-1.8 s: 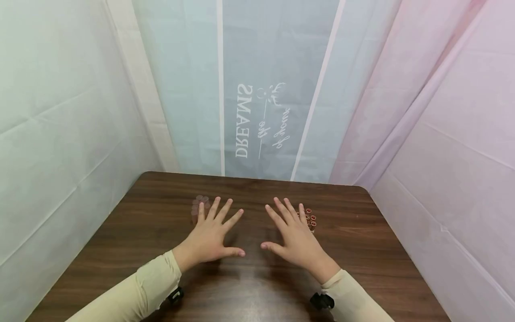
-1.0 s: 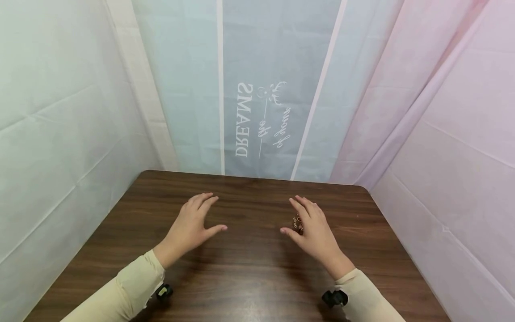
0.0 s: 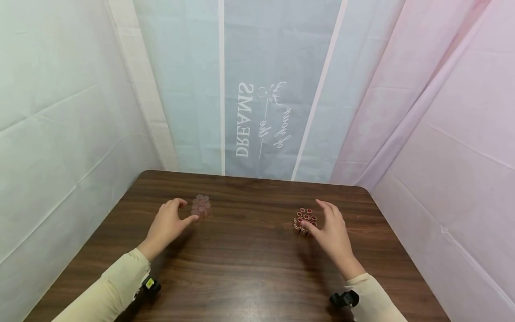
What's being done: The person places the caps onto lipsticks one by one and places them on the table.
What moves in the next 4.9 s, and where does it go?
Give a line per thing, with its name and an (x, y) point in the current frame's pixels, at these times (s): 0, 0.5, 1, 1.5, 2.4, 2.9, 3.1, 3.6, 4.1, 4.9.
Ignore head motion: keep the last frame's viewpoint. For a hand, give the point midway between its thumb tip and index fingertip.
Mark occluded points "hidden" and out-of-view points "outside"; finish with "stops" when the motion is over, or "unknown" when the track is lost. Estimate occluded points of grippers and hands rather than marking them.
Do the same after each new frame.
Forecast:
clear pinkish lipstick cap: (195, 212) (195, 212) (195, 212) (195, 212) (200, 206) (210, 204) (214, 206) (222, 207) (224, 209) (226, 207)
red lipstick in gold tube: hidden (313, 227) (313, 227) (314, 227) (315, 228) (322, 224) (329, 215) (309, 200) (282, 198) (256, 209)
left hand: (192, 212) (195, 216) (196, 218) (197, 219) (203, 212) (214, 212) (217, 213) (225, 215) (228, 215) (230, 212)
right hand: (314, 213) (322, 216) (324, 220) (319, 229) (317, 235) (324, 231) (331, 221) (311, 208) (284, 207) (258, 218)

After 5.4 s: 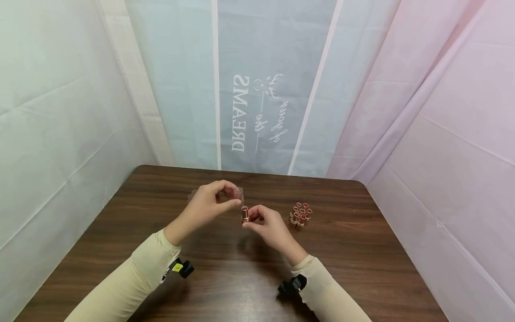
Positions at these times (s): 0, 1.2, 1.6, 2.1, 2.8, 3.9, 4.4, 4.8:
clear pinkish lipstick cap: (240, 194) (248, 203) (248, 203) (245, 206) (249, 205) (238, 182) (229, 183) (227, 186)
red lipstick in gold tube: (245, 214) (248, 213) (248, 213) (245, 215) (247, 213) (237, 188) (228, 189) (227, 192)
left hand: (242, 200) (251, 208) (251, 209) (248, 213) (234, 209) (190, 192) (189, 203) (188, 204)
right hand: (248, 223) (249, 217) (249, 217) (246, 223) (249, 222) (239, 194) (231, 194) (230, 197)

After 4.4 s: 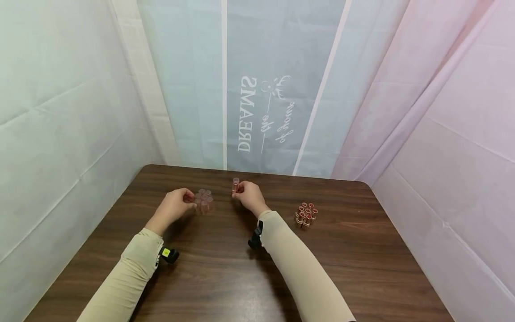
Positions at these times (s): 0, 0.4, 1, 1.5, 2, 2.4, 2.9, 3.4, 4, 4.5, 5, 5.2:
clear pinkish lipstick cap: (197, 199) (197, 199) (197, 199) (197, 199) (198, 201) (198, 202) (197, 200) (196, 188) (206, 185) (209, 188) (212, 190) (213, 191)
red lipstick in gold tube: (315, 213) (315, 213) (315, 213) (315, 213) (315, 213) (315, 213) (315, 213) (315, 213) (315, 214) (316, 213) (323, 208) (328, 198)
left hand: (196, 202) (196, 203) (197, 204) (198, 204) (200, 206) (199, 206) (198, 205) (197, 192) (208, 190) (212, 192) (215, 194) (216, 195)
right hand: (237, 194) (236, 196) (236, 198) (249, 180) (261, 194) (261, 203) (273, 198) (314, 188) (318, 218) (318, 222) (325, 215) (329, 205)

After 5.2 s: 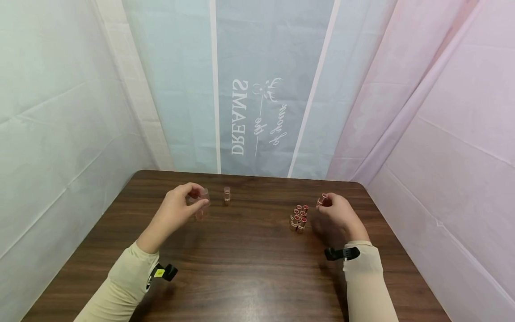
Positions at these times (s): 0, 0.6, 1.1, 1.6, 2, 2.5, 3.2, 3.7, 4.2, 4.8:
clear pinkish lipstick cap: (204, 195) (212, 199) (215, 201) (222, 204) (229, 208) (234, 213) (235, 214) (236, 215) (244, 202) (242, 184)
red lipstick in gold tube: (322, 199) (287, 189) (257, 211) (244, 218) (236, 226) (235, 226) (236, 224) (236, 224) (241, 210) (241, 190)
left hand: (208, 199) (216, 205) (219, 207) (226, 209) (233, 212) (237, 218) (238, 219) (239, 221) (232, 213) (220, 203)
right hand: (323, 207) (284, 196) (257, 218) (244, 229) (237, 236) (236, 233) (237, 230) (236, 231) (243, 217) (243, 196)

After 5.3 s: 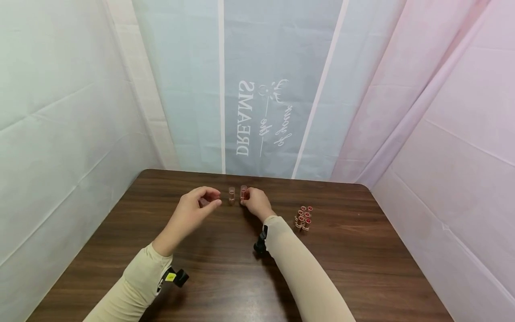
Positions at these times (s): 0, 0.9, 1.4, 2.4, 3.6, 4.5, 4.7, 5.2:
clear pinkish lipstick cap: hidden (197, 203) (197, 203) (198, 203) (198, 201) (217, 212) (222, 213) (235, 202)
red lipstick in gold tube: (307, 224) (307, 224) hidden hidden (309, 225) (281, 195) (264, 202) (247, 217)
left hand: (222, 200) (198, 194) (194, 199) (200, 206) (200, 205) (222, 218) (227, 219) (239, 208)
right hand: (245, 200) (246, 199) (267, 187) (309, 215) (312, 232) (281, 205) (264, 212) (249, 227)

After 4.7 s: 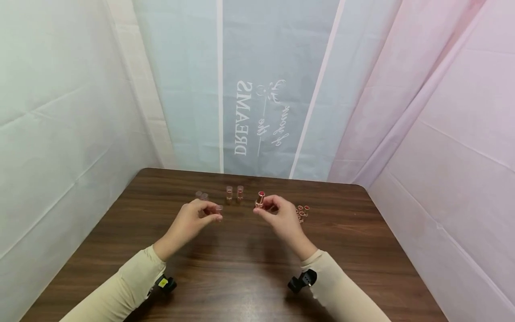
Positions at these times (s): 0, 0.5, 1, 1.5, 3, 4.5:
clear pinkish lipstick cap: (219, 210) (232, 199) (243, 202) (242, 206) (242, 210) (255, 183)
red lipstick in gold tube: (260, 199) (244, 214) (242, 217) (241, 218) (241, 220) (253, 190)
left hand: (224, 216) (235, 205) (246, 207) (246, 212) (246, 218) (226, 209)
right hand: (261, 210) (246, 225) (243, 227) (242, 226) (242, 228) (254, 194)

